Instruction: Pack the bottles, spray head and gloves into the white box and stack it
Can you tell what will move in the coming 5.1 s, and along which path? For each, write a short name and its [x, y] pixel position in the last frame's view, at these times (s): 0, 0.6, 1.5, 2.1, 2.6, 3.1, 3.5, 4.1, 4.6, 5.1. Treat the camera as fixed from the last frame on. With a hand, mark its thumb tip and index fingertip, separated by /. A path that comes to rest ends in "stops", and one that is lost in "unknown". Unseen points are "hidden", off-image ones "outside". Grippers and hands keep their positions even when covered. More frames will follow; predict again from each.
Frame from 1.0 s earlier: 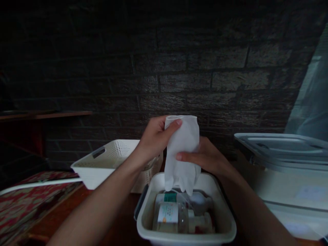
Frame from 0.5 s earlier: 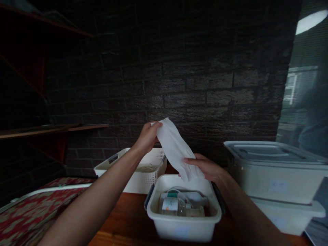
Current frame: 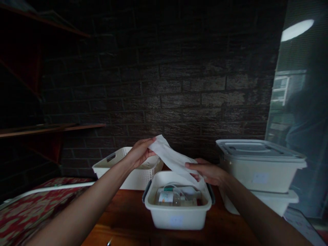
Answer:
white disposable glove: [176, 161] [179, 176] [176, 162] [177, 179] [176, 185] [176, 188] [177, 188] [175, 189] [176, 190] [181, 193]
left hand: [157, 141]/[159, 140] [160, 166]/[159, 167] [167, 179]/[171, 170] [168, 166]/[167, 171] [170, 173]/[169, 176] [169, 177]/[170, 177] [164, 179]/[168, 174] [164, 176]/[170, 174] [166, 185]/[168, 193] [161, 177]/[165, 178]
right hand: [185, 166]/[189, 171] [188, 180]/[186, 178] [184, 147]/[185, 150] [187, 170]/[190, 176] [182, 182]/[189, 185] [191, 189]/[189, 191] [197, 194]/[193, 190] [186, 183]/[184, 184] [184, 192]/[178, 197] [189, 174]/[185, 167]

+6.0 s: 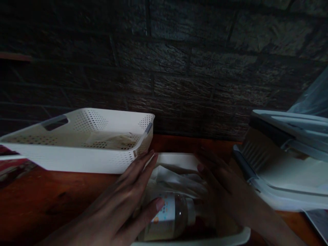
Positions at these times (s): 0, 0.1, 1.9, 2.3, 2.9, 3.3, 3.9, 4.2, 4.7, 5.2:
white disposable glove: [120, 141] [120, 141] [101, 131] [101, 48] [182, 152] [194, 148] [201, 150] [206, 157] [198, 154] [202, 158]
white plastic storage box: [184, 208] [185, 209] [175, 180] stops
left hand: [151, 203]/[154, 163] [153, 204]/[157, 161] [95, 120]/[97, 120] [72, 70]/[116, 107] [188, 122]/[181, 123] [197, 114]/[190, 119] [208, 92]/[196, 118] [210, 106]/[202, 123] [190, 93]/[183, 110] [187, 93]/[177, 113]
right hand: [199, 168]/[194, 154] [200, 167]/[194, 154] [91, 115]/[98, 117] [99, 43]/[110, 66] [190, 104]/[205, 119] [190, 113]/[193, 118] [225, 94]/[222, 121] [221, 100]/[217, 127] [219, 97]/[213, 124] [232, 88]/[222, 121]

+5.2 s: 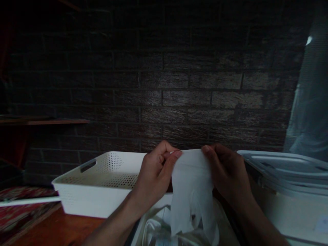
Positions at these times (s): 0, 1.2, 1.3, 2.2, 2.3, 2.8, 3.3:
white disposable glove: [192, 190] [183, 175] [174, 170] [160, 169] [161, 180] [180, 188] [185, 182]
left hand: [180, 151]/[177, 160] [175, 143]/[181, 155] [167, 139]/[171, 148] [142, 128]/[146, 132] [151, 130]/[157, 135] [188, 159]/[195, 158] [185, 144]/[185, 160]
right hand: [202, 147]/[204, 164] [172, 178]/[173, 195] [170, 181]/[172, 198] [180, 201]/[191, 215] [185, 200]/[195, 208] [191, 159]/[191, 175] [190, 157]/[189, 156]

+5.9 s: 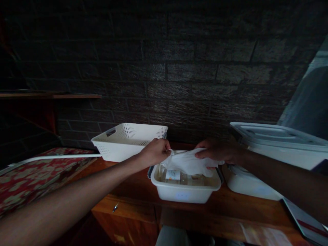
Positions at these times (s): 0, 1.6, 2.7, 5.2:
white disposable glove: [189, 163] [180, 164] [185, 165] [175, 165]
left hand: [170, 153]/[171, 154] [168, 161]/[172, 164] [170, 162]/[175, 165] [166, 162]/[167, 165]

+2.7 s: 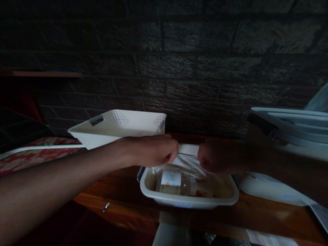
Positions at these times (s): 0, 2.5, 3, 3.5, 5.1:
white disposable glove: [187, 163] [173, 163] [174, 162] [183, 164] [198, 170]
left hand: [167, 160]/[174, 165] [162, 159]/[163, 164] [157, 168]/[160, 170] [165, 161]/[169, 167] [161, 154]/[163, 145]
right hand: [205, 166]/[205, 171] [176, 161]/[171, 162] [175, 165]/[169, 166] [196, 176]/[190, 169] [228, 164]/[218, 149]

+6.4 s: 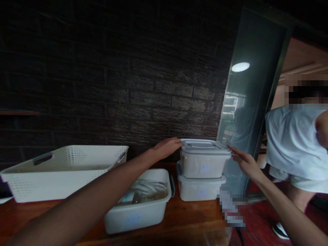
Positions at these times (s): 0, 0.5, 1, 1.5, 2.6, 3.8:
white box lid with grey handle: [204, 146] [202, 121] [156, 128] [144, 182] [143, 185] [143, 187]
white plastic storage box: [139, 204] [139, 204] [139, 204] [139, 204] [137, 210] [138, 208]
left hand: [177, 147]/[183, 149] [166, 119]/[169, 117] [108, 119]/[114, 122] [109, 185]/[110, 189] [110, 187]/[105, 186] [112, 195]/[110, 200]
right hand: [231, 157]/[227, 147] [231, 134]/[231, 126] [186, 128]/[186, 122] [170, 174]/[168, 181] unknown

